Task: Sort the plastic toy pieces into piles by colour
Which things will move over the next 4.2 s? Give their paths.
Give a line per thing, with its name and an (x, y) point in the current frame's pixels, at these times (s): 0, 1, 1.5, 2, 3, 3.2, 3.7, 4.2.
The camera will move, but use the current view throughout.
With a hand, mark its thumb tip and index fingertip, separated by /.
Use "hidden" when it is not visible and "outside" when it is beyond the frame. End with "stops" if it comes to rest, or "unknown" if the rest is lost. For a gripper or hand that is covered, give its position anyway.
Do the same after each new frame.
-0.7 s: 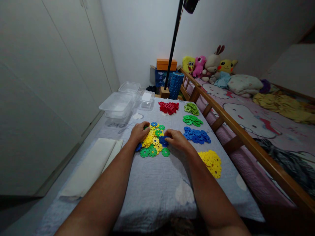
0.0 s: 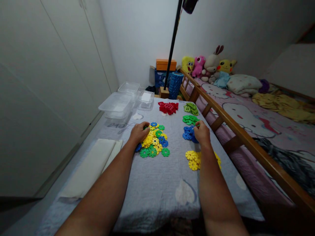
right hand: (196, 128)/(194, 125) (199, 129)/(195, 127) (164, 139)/(163, 135) (162, 140)/(158, 133) (161, 139)/(158, 132) (161, 139)/(157, 132) (163, 132)/(161, 128) (154, 126)/(152, 120)

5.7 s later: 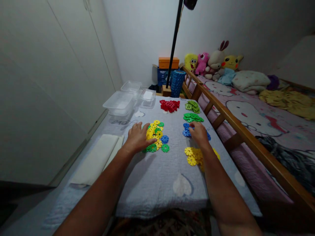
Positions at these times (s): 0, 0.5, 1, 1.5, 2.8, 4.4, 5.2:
blue plastic flower disc: (165, 138) (165, 138) (166, 136) (195, 127) hidden hidden hidden
left hand: (155, 140)/(149, 125) (165, 154)/(152, 131) (164, 147)/(153, 130) (161, 142)/(155, 130) (151, 150)/(146, 133) (150, 139)/(146, 130) (150, 145)/(144, 132)
right hand: (190, 128)/(187, 127) (165, 141)/(164, 136) (168, 137)/(168, 136) (196, 127)/(195, 126) (166, 143)/(165, 139) unknown

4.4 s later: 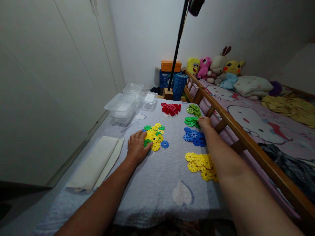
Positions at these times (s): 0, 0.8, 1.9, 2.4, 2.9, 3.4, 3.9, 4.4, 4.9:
blue plastic flower disc: (165, 144) (164, 144) (201, 133) hidden hidden hidden hidden hidden hidden
yellow plastic flower disc: (156, 147) (156, 147) (156, 147) (156, 147) (157, 145) (163, 144) (181, 145) (193, 158) hidden
left hand: (150, 142)/(147, 133) (150, 149)/(145, 135) (149, 152)/(147, 138) (148, 152)/(144, 135) (147, 154)/(145, 136) (151, 150)/(151, 139) (154, 151)/(153, 139) (155, 150)/(153, 138) (154, 148)/(151, 136)

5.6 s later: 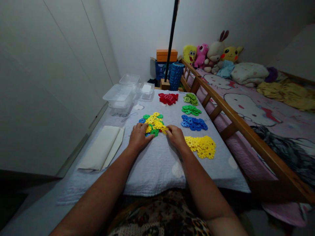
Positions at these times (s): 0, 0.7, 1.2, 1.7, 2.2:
yellow plastic flower disc: (165, 130) (197, 141) hidden hidden hidden
right hand: (167, 131)/(165, 129) (198, 141)/(197, 141) (193, 136)/(191, 133) (160, 130)/(158, 123) (160, 132)/(159, 128)

